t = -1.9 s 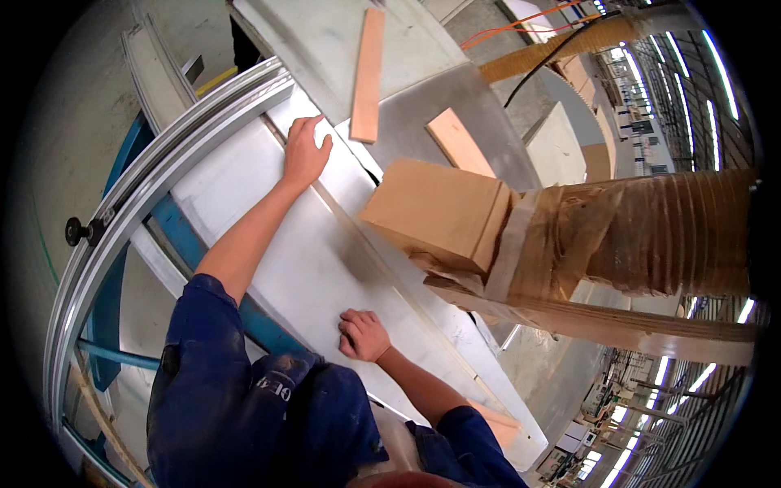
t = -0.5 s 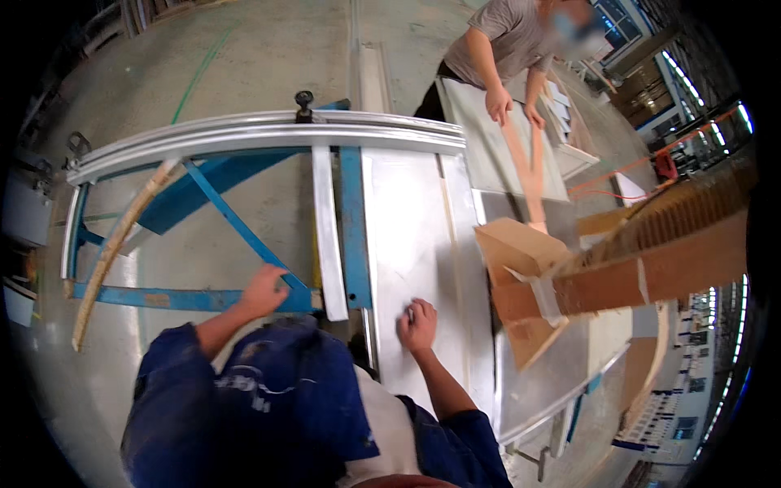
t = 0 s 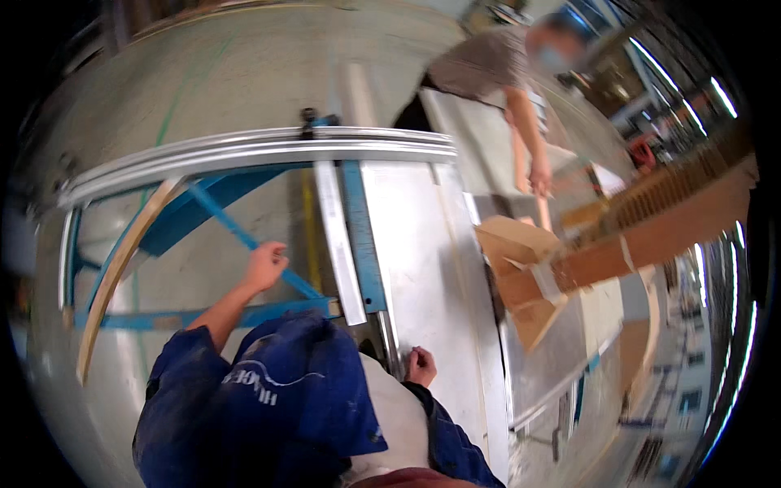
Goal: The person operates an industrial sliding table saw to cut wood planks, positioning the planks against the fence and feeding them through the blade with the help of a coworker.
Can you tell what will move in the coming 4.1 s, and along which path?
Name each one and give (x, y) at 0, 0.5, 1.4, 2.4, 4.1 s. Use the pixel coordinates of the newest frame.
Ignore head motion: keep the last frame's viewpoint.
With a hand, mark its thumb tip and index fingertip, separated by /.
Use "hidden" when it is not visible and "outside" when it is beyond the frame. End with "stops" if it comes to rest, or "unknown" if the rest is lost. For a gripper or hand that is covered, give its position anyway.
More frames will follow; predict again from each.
sliding saw table with crosscut fence: (421, 262) (421, 262) (421, 262) (421, 262) (433, 280)
left hand: (284, 261)/(283, 247) (320, 113)/(310, 111) (314, 117)/(307, 107) (319, 116)/(316, 112) (256, 271)/(258, 251)
right hand: (413, 352)/(413, 349) (378, 417)/(378, 420) (391, 404)/(390, 408) (387, 402)/(384, 408) unknown

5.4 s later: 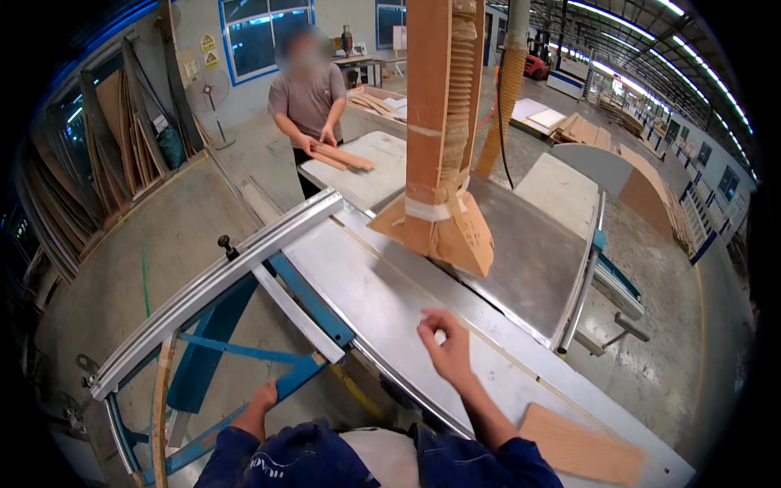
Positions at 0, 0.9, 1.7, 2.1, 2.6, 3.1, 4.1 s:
sliding saw table with crosscut fence: (384, 299) (426, 323) (395, 301) (351, 283) (351, 283) (351, 283) (342, 270)
reddish wood plank: (582, 445) (582, 445) (550, 424) (399, 362) (341, 306) (324, 262) (331, 246)
left hand: (271, 379)/(269, 387) (271, 373)/(264, 375) (276, 393)/(268, 396) (283, 345)/(294, 344) (245, 340)/(254, 337) (253, 326)/(239, 311) (273, 233)/(260, 233)
right hand: (422, 330)/(426, 317) (523, 457)/(551, 436) (486, 421)/(485, 364) (308, 377)/(283, 331) (293, 339)/(281, 304) (303, 291)/(295, 266) (310, 268)/(304, 246)

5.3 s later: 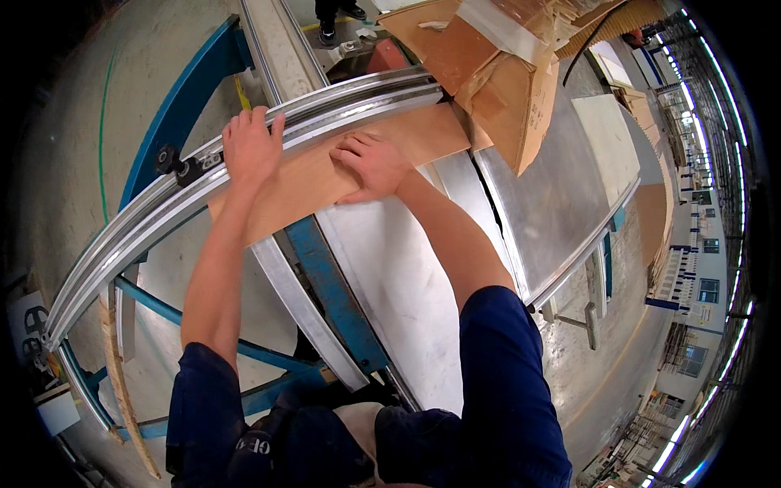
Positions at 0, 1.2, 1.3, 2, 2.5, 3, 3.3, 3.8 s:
sliding saw table with crosscut fence: (390, 262) (400, 267) (400, 267) (413, 252) (412, 245) (408, 242) (401, 239) (409, 252)
reddish wood plank: (348, 167) (407, 146) (430, 136) (454, 140) (452, 136) (430, 133) (401, 138) (398, 164)
left hand: (279, 117)/(263, 112) (319, 220)/(313, 194) (352, 205)/(347, 178) (326, 99)/(303, 100) (324, 94)/(300, 101) (322, 92)/(298, 98) stops
right hand: (343, 199)/(338, 155) (346, 177)/(352, 158) (362, 161)/(367, 149) (390, 156)/(397, 148) (385, 153)/(394, 143) (381, 149)/(389, 137) (378, 146)/(383, 131) (359, 201)/(367, 156)

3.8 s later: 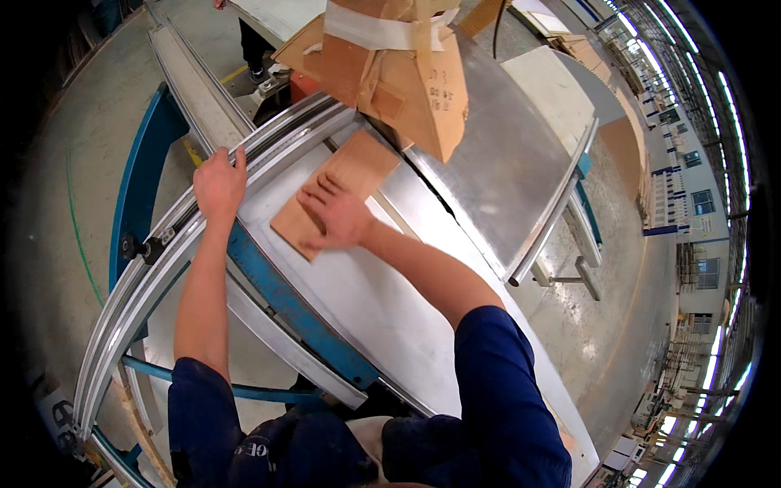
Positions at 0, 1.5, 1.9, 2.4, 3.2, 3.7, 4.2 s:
sliding saw table with crosscut fence: (369, 274) (383, 301) (380, 290) (380, 290) (380, 290) (380, 288) (374, 278)
reddish wood plank: (336, 193) (432, 202) (436, 199) (435, 197) (427, 192) (423, 191) (417, 183)
left hand: (240, 148)/(227, 160) (265, 193)/(250, 194) (266, 190)/(251, 194) (264, 190)/(250, 195) (263, 182)/(248, 187) (262, 183)/(247, 187) (255, 172)/(242, 177)
right hand: (308, 239)/(304, 194) (427, 246)/(424, 221) (436, 236)/(431, 215) (426, 234)/(424, 218) (449, 234)/(451, 238) (438, 242)/(438, 258) (433, 233)/(436, 248)

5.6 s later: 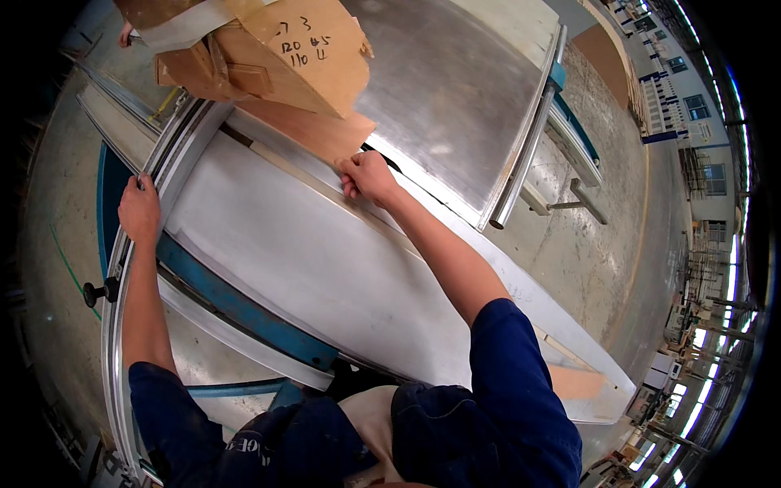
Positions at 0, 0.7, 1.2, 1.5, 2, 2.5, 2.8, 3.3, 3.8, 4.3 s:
sliding saw table with crosscut fence: (299, 256) (291, 245) (289, 243) (288, 238) (281, 230) stops
reddish wood plank: (311, 128) (297, 128) (289, 126) (283, 123) (248, 130) (336, 245) (390, 188) (327, 146) (363, 80) (382, 49)
right hand: (338, 161)/(346, 180) (330, 154)/(337, 171) (330, 150)/(335, 167) (330, 146)/(334, 163) (309, 175)/(332, 158) (475, 290)/(475, 282) (495, 241)/(506, 230) (458, 188)/(481, 162) (410, 99)/(427, 80) (419, 66)/(432, 52)

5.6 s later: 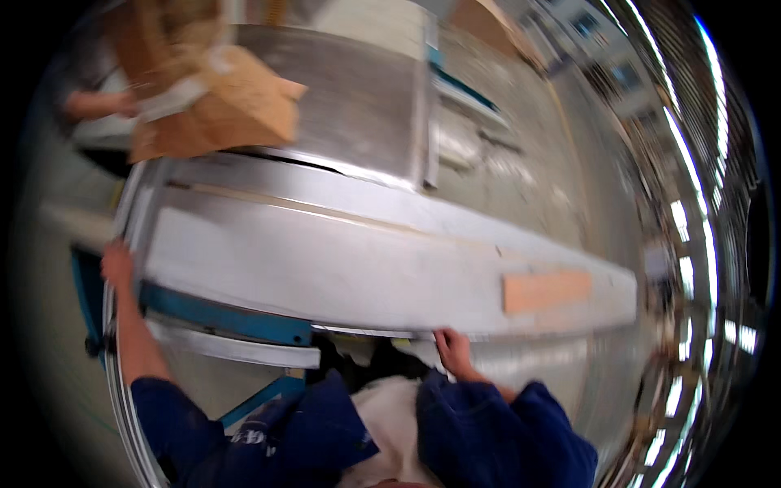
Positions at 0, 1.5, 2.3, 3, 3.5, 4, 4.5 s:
sliding saw table with crosscut fence: (299, 250) (336, 254) stops
long reddish wood plank: (545, 290) (572, 297) (489, 342) (472, 259) (428, 194) (407, 160) (408, 167)
left hand: (122, 244)/(114, 244) (396, 312)/(390, 305) (268, 381)/(273, 370) (301, 251)/(280, 246) (305, 203)/(272, 193) unknown
right hand: (436, 332)/(436, 336) (462, 310)/(457, 266) (457, 314)/(450, 284) (465, 273)/(471, 243) (435, 242)/(443, 212) (423, 222)/(427, 192) (431, 224)/(423, 208)

